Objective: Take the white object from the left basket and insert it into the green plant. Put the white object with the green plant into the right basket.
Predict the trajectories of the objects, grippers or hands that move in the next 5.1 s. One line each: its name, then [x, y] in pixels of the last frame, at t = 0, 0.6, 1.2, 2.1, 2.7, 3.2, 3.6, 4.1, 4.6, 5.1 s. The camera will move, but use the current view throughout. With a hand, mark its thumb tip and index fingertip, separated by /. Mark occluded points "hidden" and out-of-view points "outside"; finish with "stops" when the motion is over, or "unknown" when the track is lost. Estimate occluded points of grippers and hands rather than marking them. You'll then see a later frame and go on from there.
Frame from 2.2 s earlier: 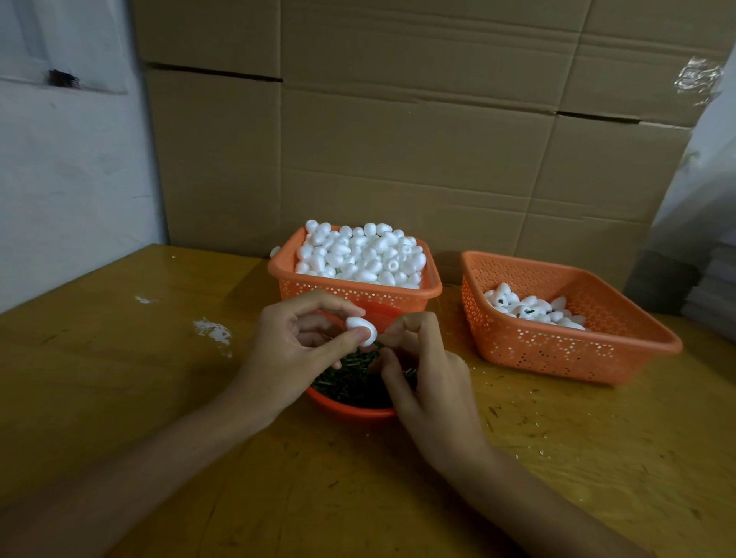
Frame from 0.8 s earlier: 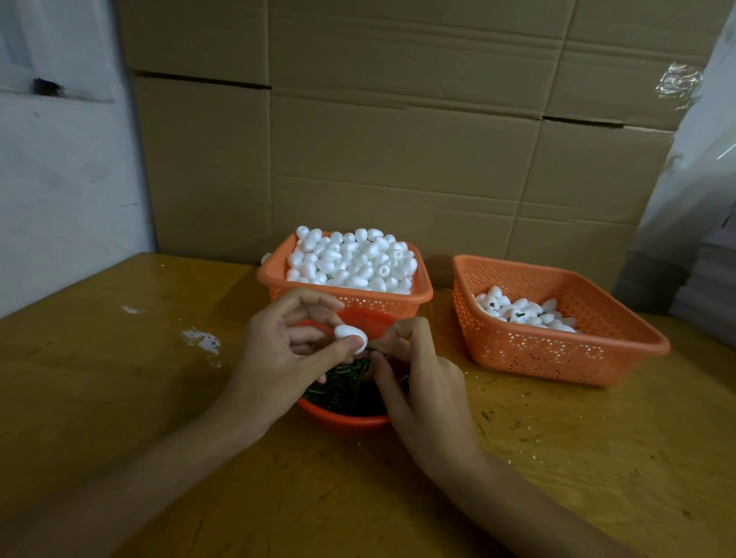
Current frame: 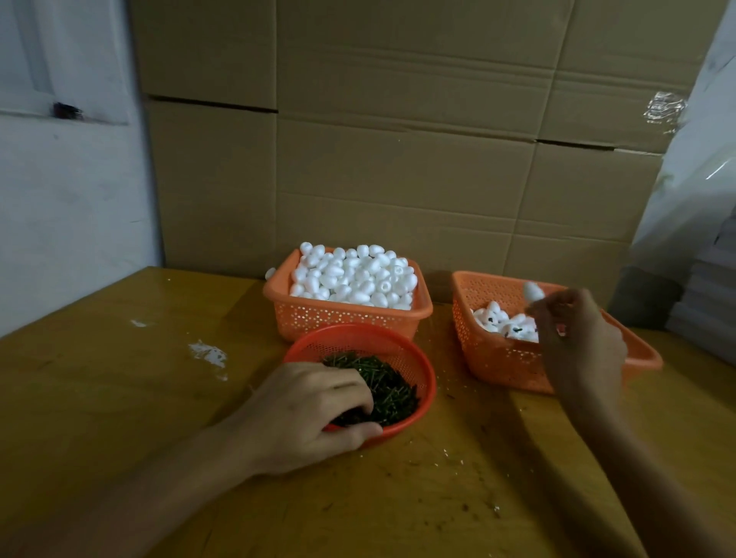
white foam egg-shaped bud: hidden hidden hidden hidden [371, 278] [363, 333] [367, 332] [366, 334] [364, 336] [359, 328]
left hand: [384, 419]/[368, 411] [385, 417]/[364, 409] [385, 420]/[359, 414] [378, 296]/[379, 278] [378, 285]/[377, 269] [369, 342]/[372, 318] [371, 339]/[373, 313] [370, 343]/[368, 323] [369, 347]/[369, 327] [366, 335]/[361, 319]
right hand: [536, 303]/[541, 307] [371, 374]/[377, 409] [372, 384]/[372, 409] [370, 385]/[373, 406] [372, 382]/[373, 409] [371, 382]/[371, 408] stops

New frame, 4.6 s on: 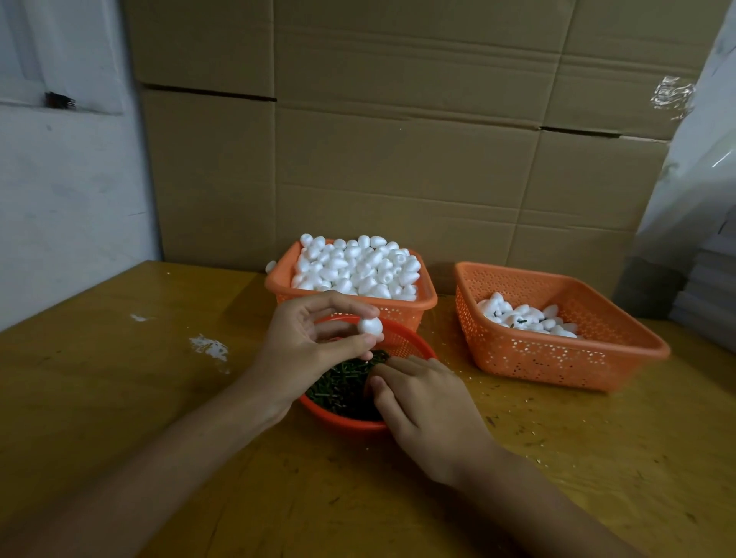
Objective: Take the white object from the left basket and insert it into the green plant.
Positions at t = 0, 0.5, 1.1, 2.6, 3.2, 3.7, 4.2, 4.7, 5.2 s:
right hand: [375, 375]/[372, 398] [376, 374]/[372, 400] [373, 384]/[369, 398] [375, 396]/[362, 400] [364, 401]/[362, 405] [364, 404]/[362, 410] [369, 403]/[374, 409] [369, 404]/[369, 415] [369, 403]/[369, 415]

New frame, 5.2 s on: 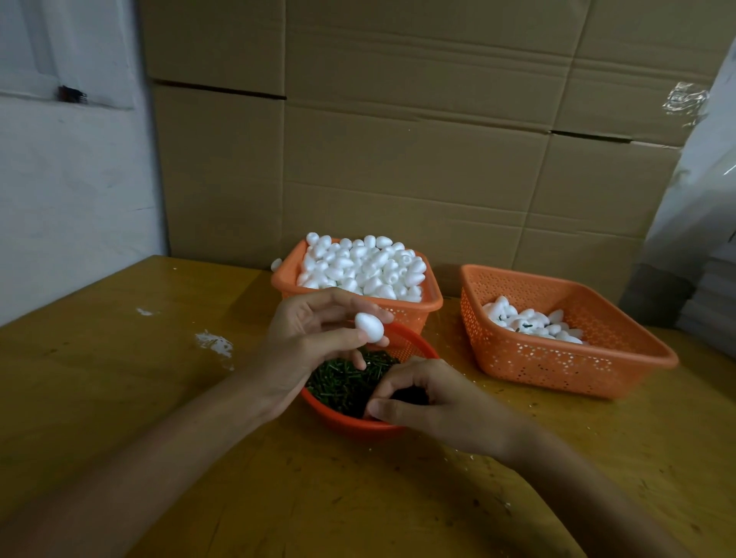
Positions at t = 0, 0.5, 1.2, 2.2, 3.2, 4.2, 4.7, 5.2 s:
left hand: [371, 334]/[380, 314] [368, 348]/[364, 327] [373, 353]/[381, 329] [379, 335]/[378, 314] [371, 320]/[374, 303] [358, 311]/[367, 301] [363, 311]/[369, 301] [366, 311]/[370, 303]
right hand: [372, 403]/[371, 416] [368, 400]/[368, 416] [368, 400]/[369, 416] [368, 397]/[372, 415] [377, 387]/[388, 383] [400, 349]/[396, 352] [408, 340]/[405, 349] [406, 348]/[411, 355]

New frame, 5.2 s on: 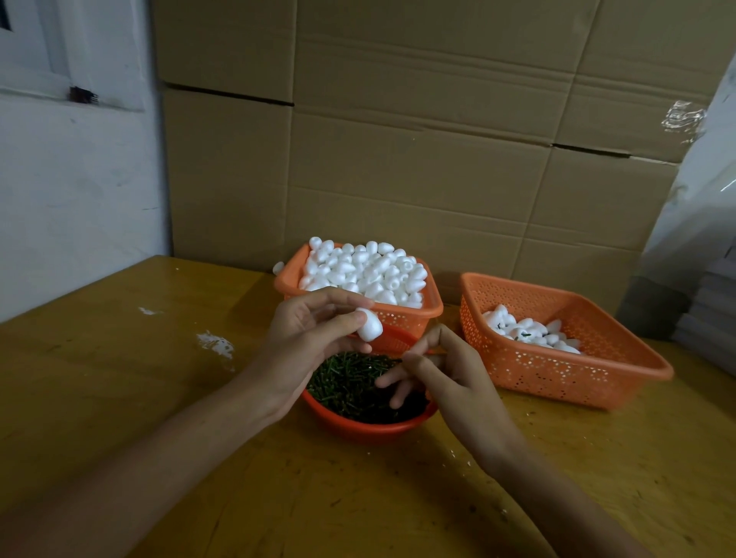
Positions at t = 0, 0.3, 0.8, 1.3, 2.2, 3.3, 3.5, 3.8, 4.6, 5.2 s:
white foam egg-shaped bud: [369, 324] [370, 324] [371, 324] [376, 330] [386, 343] [390, 350] [392, 354] [393, 359] [393, 352] [596, 292]
left hand: [370, 315]/[374, 307] [365, 316]/[373, 306] [366, 316]/[373, 307] [373, 322]/[382, 310] [386, 340]/[386, 328] [390, 358]/[390, 329] [395, 363]/[391, 336] [395, 367]/[396, 343] [398, 359]/[392, 336] [400, 383]/[384, 399]
right hand: [408, 352]/[412, 359] [409, 353]/[415, 357] [407, 351]/[395, 339] [401, 353]/[391, 343] [402, 355]/[427, 356] [397, 368]/[406, 368] [395, 367]/[408, 366] [393, 374]/[405, 366] [390, 370]/[402, 343] [587, 309]/[597, 287]

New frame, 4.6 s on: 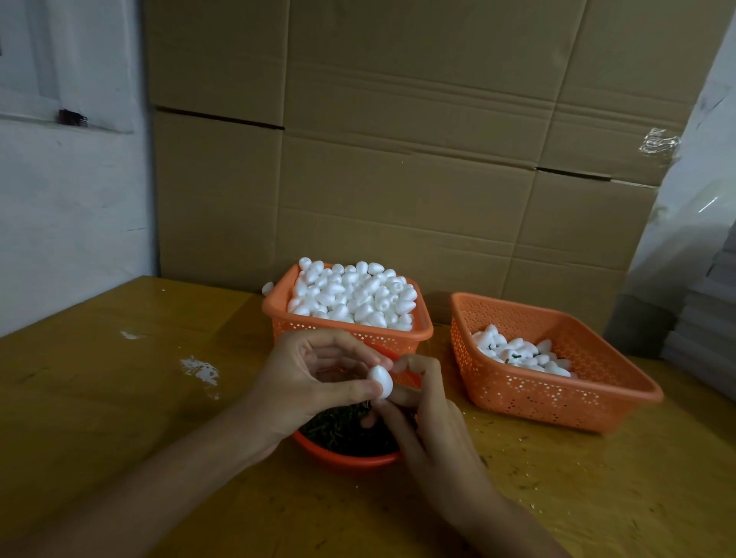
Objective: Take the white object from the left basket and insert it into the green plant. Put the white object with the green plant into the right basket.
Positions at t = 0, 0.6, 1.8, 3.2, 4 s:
white foam egg-shaped bud: [381, 381] [582, 315] hidden hidden hidden
left hand: [385, 389]/[380, 364] [389, 413]/[373, 429] [355, 400]/[349, 420] [350, 307]/[336, 329] [371, 306]/[369, 288]
right hand: [377, 399]/[390, 371] [574, 332]/[584, 310] [373, 415]/[363, 431] [374, 415]/[360, 433] [368, 418]/[355, 424]

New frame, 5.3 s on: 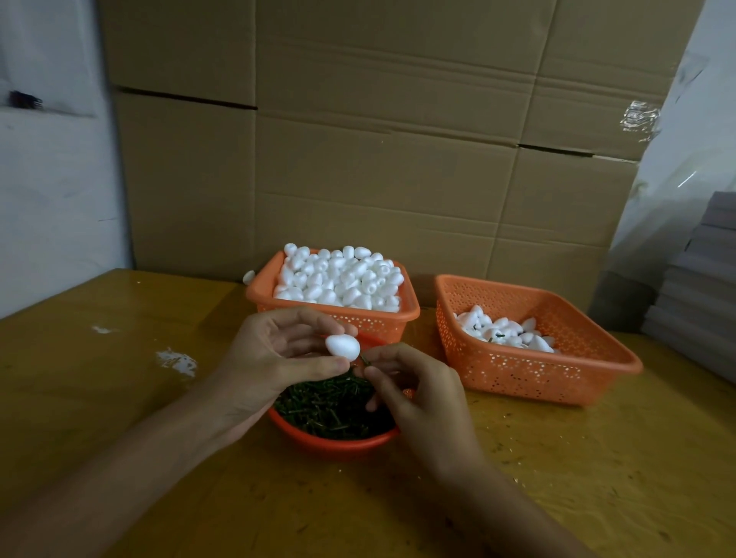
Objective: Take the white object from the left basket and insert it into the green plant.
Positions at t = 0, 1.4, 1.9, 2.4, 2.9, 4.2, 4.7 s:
white foam egg-shaped bud: [343, 346] [346, 366] [347, 370] [347, 362] [340, 342] [357, 364] [357, 367]
left hand: [354, 369]/[345, 335] [354, 393]/[355, 357] [358, 398]/[359, 360] [359, 386]/[356, 350] [360, 364]/[351, 324] [363, 380]/[363, 349] [355, 386]/[360, 353]
right hand: [374, 371]/[366, 363] [367, 376]/[356, 366] [366, 375]/[356, 367] [365, 374]/[354, 363] [362, 373]/[383, 362] [360, 378]/[395, 374] [367, 375]/[396, 372]

